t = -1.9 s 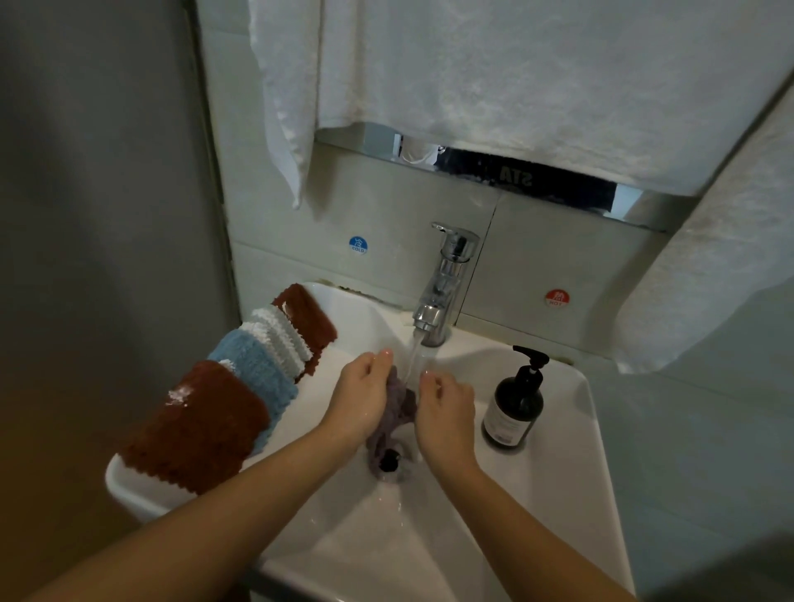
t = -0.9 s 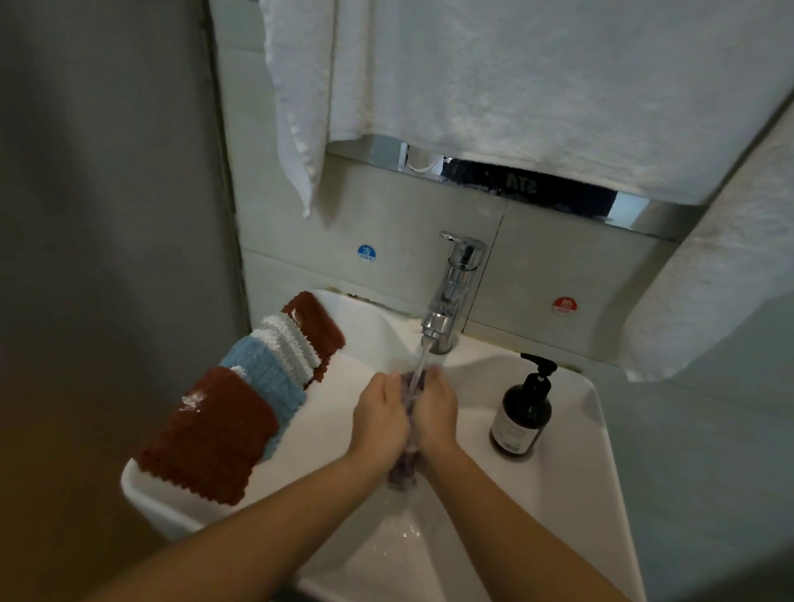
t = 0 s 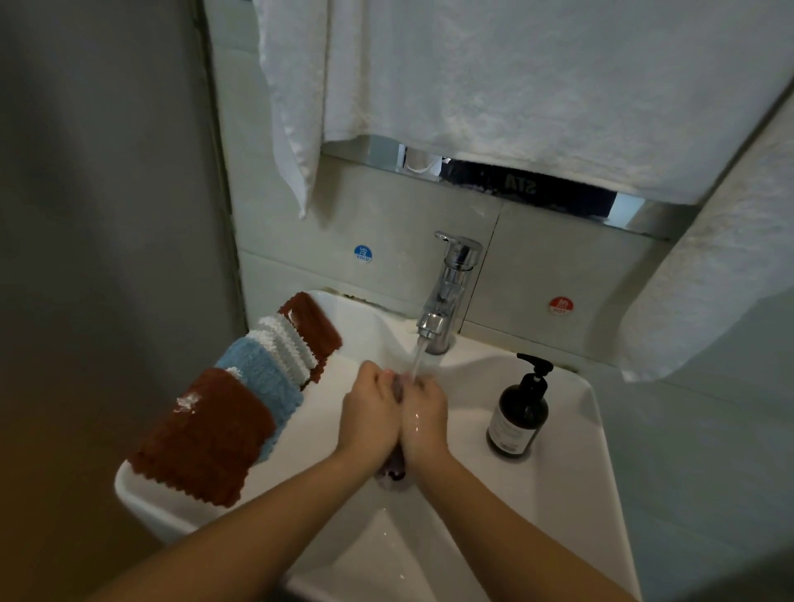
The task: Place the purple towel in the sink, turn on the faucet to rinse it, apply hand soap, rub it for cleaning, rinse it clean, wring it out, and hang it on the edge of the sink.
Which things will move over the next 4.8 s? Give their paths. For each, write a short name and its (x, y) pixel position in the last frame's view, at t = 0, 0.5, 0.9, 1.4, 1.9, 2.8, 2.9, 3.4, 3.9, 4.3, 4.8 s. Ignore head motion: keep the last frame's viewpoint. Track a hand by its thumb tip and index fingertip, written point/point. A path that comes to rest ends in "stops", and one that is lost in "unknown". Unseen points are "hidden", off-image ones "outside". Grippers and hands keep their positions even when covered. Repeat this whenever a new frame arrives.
purple towel: (398, 395) (382, 383) (413, 399) (389, 388) (420, 447) (422, 388) (424, 390) (382, 440) (417, 432) (389, 426) (414, 409)
left hand: (387, 364)/(394, 383) (382, 346)/(391, 366) (400, 349)/(412, 378) (382, 350)/(395, 383) (417, 365)/(434, 387) (410, 386)/(421, 400) (414, 391)/(425, 397) (375, 361)/(383, 376) (407, 375)/(413, 390) (390, 359)/(396, 373) (408, 371)/(413, 388)
right hand: (402, 381)/(396, 391) (386, 392)/(374, 411) (426, 397)/(409, 408) (382, 397)/(375, 407) (454, 366)/(439, 372) (433, 383)/(414, 386) (429, 387)/(412, 388) (388, 393)/(376, 405) (432, 375)/(416, 384) (399, 381)/(388, 398) (429, 371)/(418, 383)

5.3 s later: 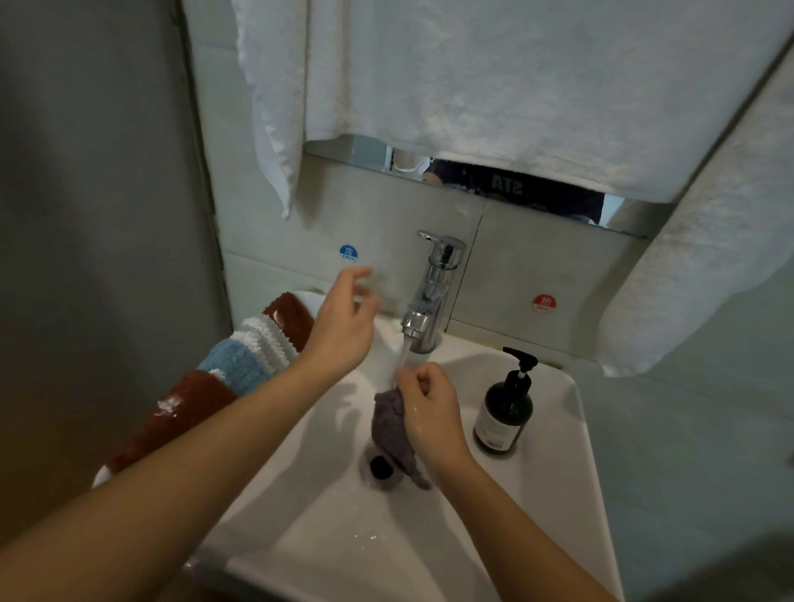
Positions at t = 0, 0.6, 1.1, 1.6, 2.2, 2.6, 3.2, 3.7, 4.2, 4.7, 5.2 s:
purple towel: (392, 431) (393, 450) (398, 420) (386, 441) (391, 412) (390, 447) (397, 443) (393, 406) (399, 419) stops
left hand: (371, 292)/(372, 267) (380, 308)/(416, 240) (370, 439)/(379, 426) (384, 374)/(388, 396) (371, 367)/(379, 387) (391, 374)/(390, 394) (398, 381)/(408, 397) (388, 371)/(408, 398) (398, 374)/(402, 390) (393, 376)/(400, 398) (399, 366)/(410, 388)
right hand: (402, 367)/(405, 386) (403, 376)/(404, 392) (447, 375)/(437, 380) (396, 392)/(388, 413) (398, 384)/(383, 381) (400, 381)/(388, 406) (410, 378)/(400, 397) (410, 378)/(408, 392) (408, 382)/(396, 397) (412, 378)/(404, 397) (410, 372)/(401, 396)

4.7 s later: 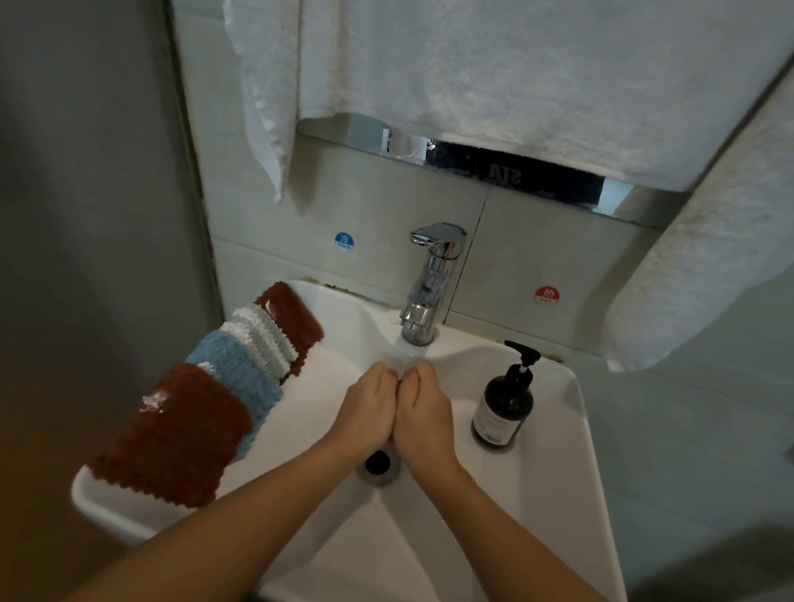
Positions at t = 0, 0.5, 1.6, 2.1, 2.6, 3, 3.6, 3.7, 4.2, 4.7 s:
purple towel: (396, 416) (396, 415) (394, 421) (400, 414) (397, 420) (396, 413) (388, 373) (390, 370) (390, 316) (427, 220)
left hand: (391, 369)/(397, 392) (397, 359)/(409, 383) (399, 354)/(410, 376) (392, 354)/(404, 381) (392, 356)/(405, 381) (394, 355)/(406, 389) (371, 341)/(349, 358) (358, 346)/(331, 345) (314, 259)/(281, 243) (353, 181)/(367, 147)
right hand: (410, 371)/(403, 392) (408, 366)/(399, 391) (405, 358)/(398, 379) (408, 368)/(405, 390) (405, 369)/(399, 391) (399, 371)/(393, 396) (433, 368)/(421, 371) (446, 372)/(427, 377) (496, 290)/(512, 280) (538, 196)/(519, 178)

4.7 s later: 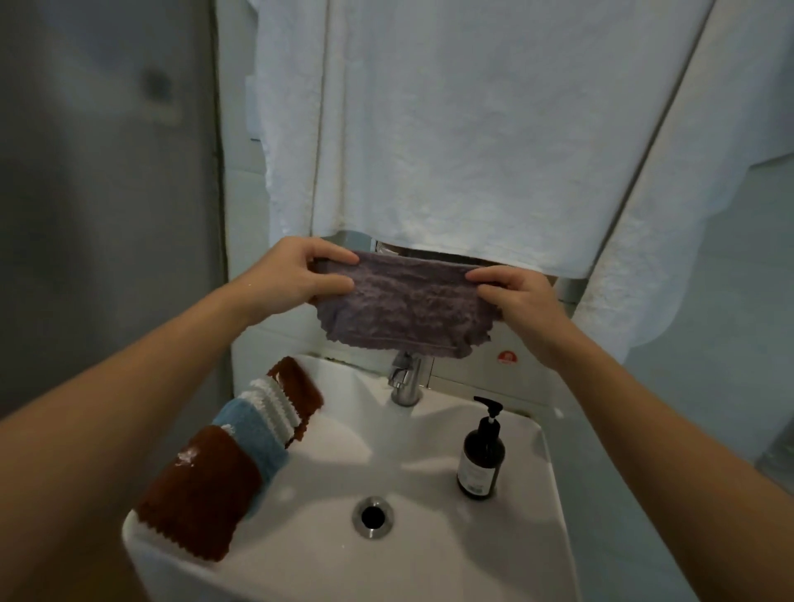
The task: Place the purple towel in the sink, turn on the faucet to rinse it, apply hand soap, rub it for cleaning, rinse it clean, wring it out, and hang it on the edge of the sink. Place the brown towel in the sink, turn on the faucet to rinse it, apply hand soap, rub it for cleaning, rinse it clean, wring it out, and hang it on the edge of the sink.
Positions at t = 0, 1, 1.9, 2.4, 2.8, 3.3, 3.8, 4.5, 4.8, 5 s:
purple towel: (404, 304) (546, 439) (540, 542) (539, 508) (535, 507) (529, 504) stops
brown towel: (198, 490) (198, 490) (198, 490) (198, 490) (198, 490) (198, 490) (180, 491) (188, 477) (254, 479) (325, 536)
left hand: (350, 282)/(360, 259) (470, 434)/(499, 384) (526, 547)/(514, 495) (544, 527)/(535, 474) (529, 532)/(519, 477) (271, 436)/(273, 404) (176, 450)/(197, 419) (179, 418)/(177, 413) (263, 430)/(264, 426) (313, 479)/(320, 468)
right hand: (477, 287)/(462, 276) (640, 460)/(609, 411) (564, 556)/(558, 517) (556, 527)/(539, 490) (570, 529)/(557, 484) (363, 476)/(370, 437) (228, 476)/(248, 461) (260, 444)/(262, 446) (340, 458)/(338, 457) (403, 503)/(400, 505)

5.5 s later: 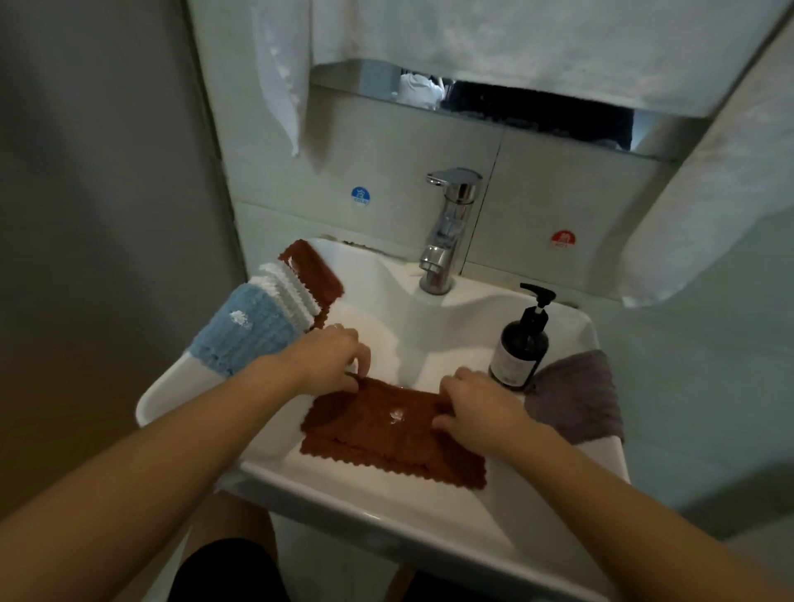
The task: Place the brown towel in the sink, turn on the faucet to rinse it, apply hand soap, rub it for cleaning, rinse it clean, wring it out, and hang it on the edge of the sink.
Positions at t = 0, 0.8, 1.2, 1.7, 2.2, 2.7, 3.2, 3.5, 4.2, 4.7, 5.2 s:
brown towel: (395, 431) (390, 420) (391, 420) (390, 418) (390, 418) (389, 417) (390, 418) (395, 422) (367, 412) (418, 420) (398, 389)
left hand: (361, 386)/(368, 370) (363, 387)/(376, 338) (410, 227)/(443, 191) (413, 222)/(447, 182) (419, 216)/(455, 178) (422, 213)/(454, 177) (375, 315)/(398, 289) (364, 422)/(380, 379) (322, 417)/(347, 367) (381, 421)/(401, 370) (359, 391)/(376, 337)
right hand: (431, 415)/(446, 392) (432, 447)/(444, 386) (433, 435)/(448, 385) (433, 436)/(447, 383) (434, 437)/(446, 385) (435, 437)/(447, 384) (434, 438)/(448, 386) (433, 435)/(448, 386) (402, 427)/(417, 379) (455, 438)/(467, 385) (431, 405)/(452, 367)

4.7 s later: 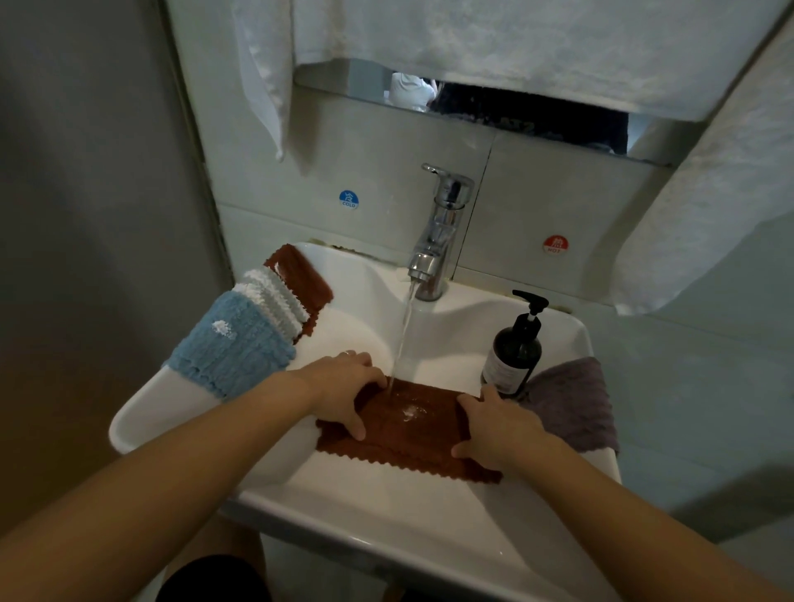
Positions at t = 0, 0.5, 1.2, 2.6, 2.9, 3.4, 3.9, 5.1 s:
brown towel: (409, 429) (389, 397) (363, 422) (355, 428) (385, 429) stops
dark soap pump bottle: (512, 355) (512, 355) (512, 355) (512, 355) (512, 355) (512, 355) (512, 355) (489, 452)
left hand: (371, 432)/(392, 378) (349, 400)/(366, 344) (312, 433)/(339, 368) (300, 432)/(330, 368) (338, 441)/(355, 375) (436, 269)/(415, 149) (412, 297)/(407, 192) (345, 429)/(370, 376)
right hand: (447, 449)/(459, 393) (422, 414)/(444, 374) (398, 449)/(415, 392) (390, 458)/(418, 403) (423, 457)/(445, 395) (432, 456)/(450, 396) (440, 407)/(458, 366) (448, 446)/(443, 341)

